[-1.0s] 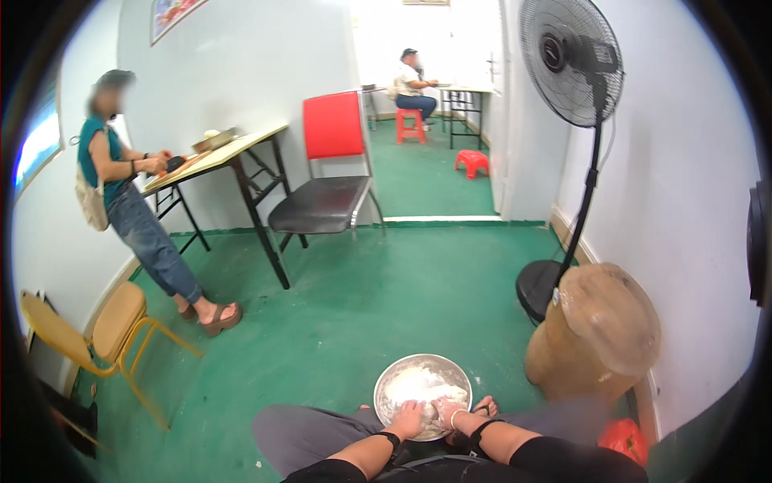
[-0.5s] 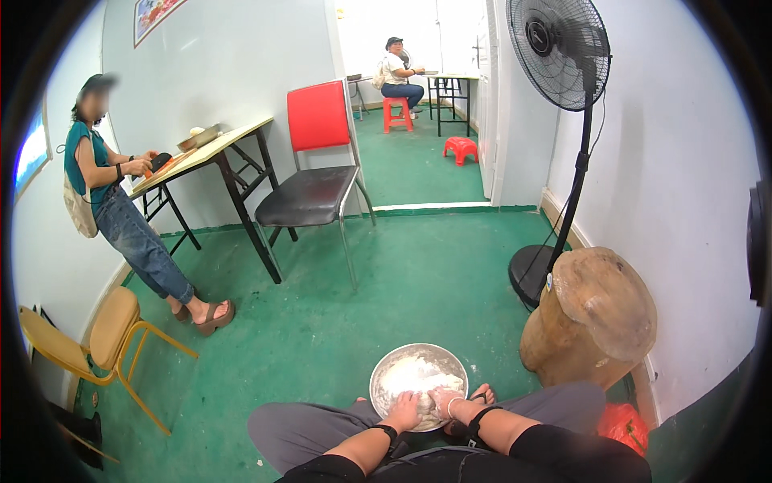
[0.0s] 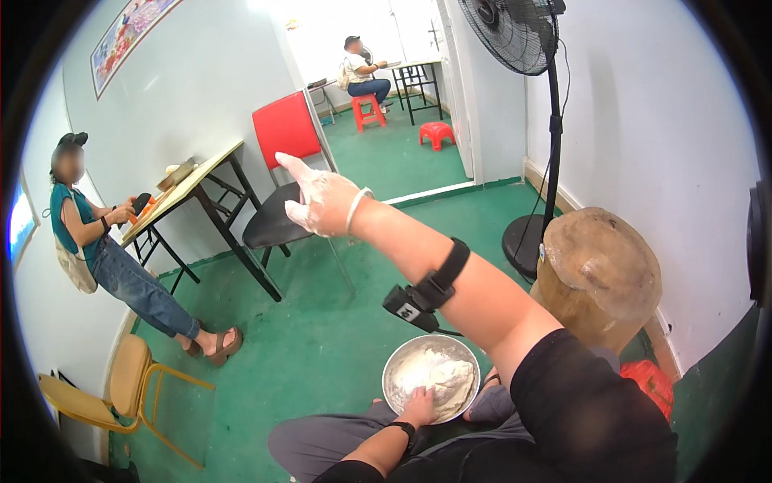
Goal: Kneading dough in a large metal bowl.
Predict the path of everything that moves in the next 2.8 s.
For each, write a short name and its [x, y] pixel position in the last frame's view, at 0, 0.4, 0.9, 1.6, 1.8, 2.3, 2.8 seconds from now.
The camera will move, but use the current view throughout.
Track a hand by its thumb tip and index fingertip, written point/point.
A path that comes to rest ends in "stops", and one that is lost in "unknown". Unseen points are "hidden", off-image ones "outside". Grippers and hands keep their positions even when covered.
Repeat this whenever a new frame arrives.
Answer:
left hand: [436, 415]/[433, 388] [434, 415]/[429, 388] [433, 415]/[427, 391] [433, 408]/[419, 380] [434, 407]/[421, 380] [402, 373]/[390, 362] [425, 393]/[432, 394]
right hand: [294, 206]/[288, 155] [402, 365]/[399, 346] [442, 405]/[432, 390] [428, 411]/[420, 379] [430, 412]/[422, 382] [433, 390]/[422, 381] [443, 388]/[439, 372]

